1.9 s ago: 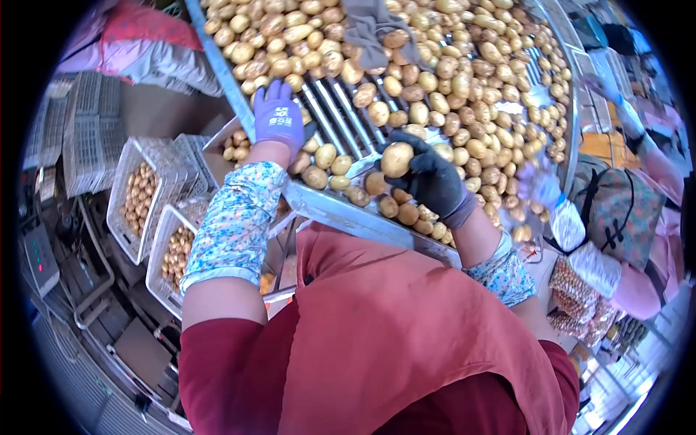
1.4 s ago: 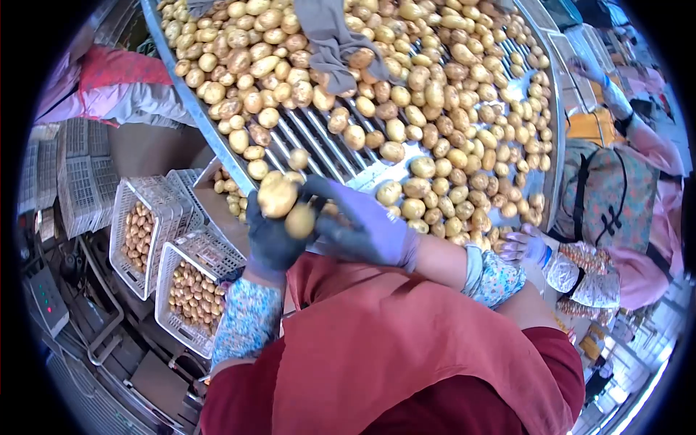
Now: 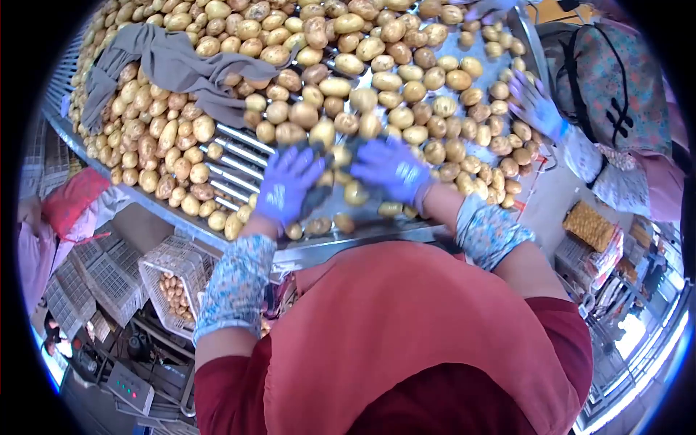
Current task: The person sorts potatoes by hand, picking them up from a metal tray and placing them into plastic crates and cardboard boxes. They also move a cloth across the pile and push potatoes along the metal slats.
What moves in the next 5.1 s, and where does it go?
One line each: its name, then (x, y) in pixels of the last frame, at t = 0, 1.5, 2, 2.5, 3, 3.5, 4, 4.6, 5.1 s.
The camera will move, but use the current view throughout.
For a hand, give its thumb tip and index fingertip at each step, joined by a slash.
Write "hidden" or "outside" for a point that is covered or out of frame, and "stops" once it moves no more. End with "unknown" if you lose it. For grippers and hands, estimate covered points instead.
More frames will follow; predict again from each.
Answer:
handful of small pale potatoes: hidden hidden hidden hidden (228, 237) (236, 267) (322, 321) hidden hidden
loose heap of potatoes: (381, 136) (356, 167) (305, 203) (322, 173) (334, 208) (334, 208) (334, 208) (377, 158) (409, 133)
left hand: (316, 184)/(324, 160) (180, 188)/(182, 193) (190, 209)/(178, 201) (191, 160)/(193, 164) (212, 234)/(217, 217) (216, 253)/(218, 247) (319, 318)/(320, 309) (316, 325)/(313, 324) (334, 213)/(312, 185)
right hand: (374, 183)/(355, 170) (341, 181)/(336, 164) (217, 181)/(204, 170) (297, 189)/(279, 178) (184, 142)/(165, 118) (247, 160)/(239, 152) (340, 312)/(308, 299) (352, 226)/(330, 210) (370, 218)/(353, 205)

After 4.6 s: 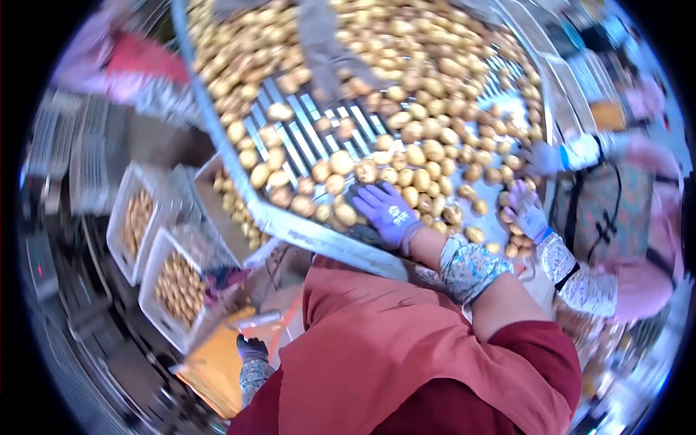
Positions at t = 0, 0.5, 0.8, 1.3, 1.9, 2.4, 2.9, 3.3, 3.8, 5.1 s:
grey cloth: (322, 49) (322, 49) (322, 49) (322, 49) (322, 49) (322, 49) (322, 49) (322, 49) (322, 49) outside
pair of oval yellow potatoes: hidden hidden hidden (317, 158) (232, 272) hidden hidden hidden hidden hidden
loose heap of potatoes: (413, 174) (437, 179) (419, 185) (441, 183) (433, 201) (443, 194) (447, 208) (447, 208) (434, 198) (441, 188)
left hand: (251, 327)/(247, 326) (351, 208)/(346, 178) (347, 113)/(344, 99) (336, 161)/(330, 140) (222, 264)/(238, 255) (239, 311)/(244, 308) (230, 244)/(224, 236) (307, 212)/(295, 181) (345, 210)/(356, 201) outside
right hand: (360, 224)/(351, 201) (377, 227)/(369, 209) (429, 141)/(419, 119) (369, 191)/(362, 177) (357, 237)/(343, 224) (416, 232)/(415, 209) (370, 235)/(367, 215) (404, 245)/(399, 225) (376, 191)/(366, 174) (429, 80)/(432, 64)

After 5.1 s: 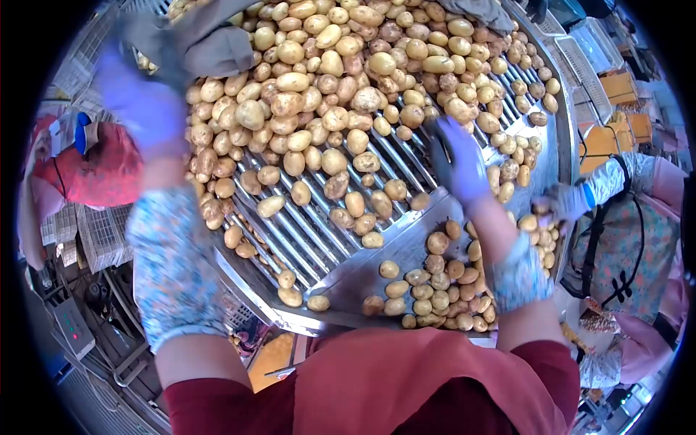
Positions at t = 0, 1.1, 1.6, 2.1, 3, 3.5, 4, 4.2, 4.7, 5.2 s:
grey cloth: (212, 46) (196, 56) stops
handful of small yellow and brown potatoes: hidden (370, 242) (336, 266) (326, 291) (266, 413) hidden hidden hidden hidden hidden
loose heap of potatoes: (451, 277) (497, 259) (497, 259) (440, 284) (425, 233) (449, 232) (446, 241) (437, 233) (450, 185) (450, 185)
left hand: (173, 41)/(145, 31) (378, 250)/(389, 232) (364, 274)/(366, 257) (352, 291)/(347, 278) (255, 415)/(257, 406) (284, 378)/(288, 372) (382, 310)/(387, 290) (382, 291)/(397, 277) (336, 285)/(333, 263) (330, 344)/(330, 318)
right hand: (433, 144)/(437, 121) (395, 255)/(395, 227) (394, 251)/(400, 215) (466, 187)/(474, 171) (361, 340)/(350, 325) (391, 342)/(380, 328) (398, 317)/(396, 303) (427, 310)/(424, 295) (379, 317)/(375, 309) (451, 215)/(447, 205)

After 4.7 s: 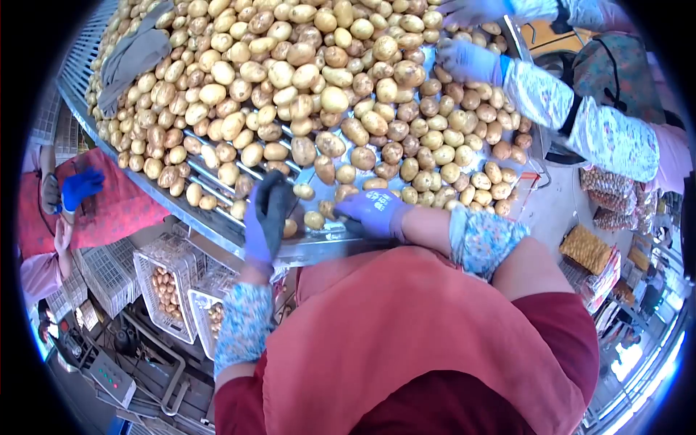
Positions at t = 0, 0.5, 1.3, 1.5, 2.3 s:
tiny potato: hidden hidden (376, 357) (330, 354) hidden
left hand: (285, 194)/(278, 175) (290, 255)/(287, 230) (382, 355)/(375, 348) (335, 352)/(323, 345) (493, 279)/(488, 275)
right hand: (348, 223)/(342, 216) (383, 93)/(377, 86) (472, 276)/(468, 264) (485, 321)/(480, 310) (551, 219)/(545, 211)

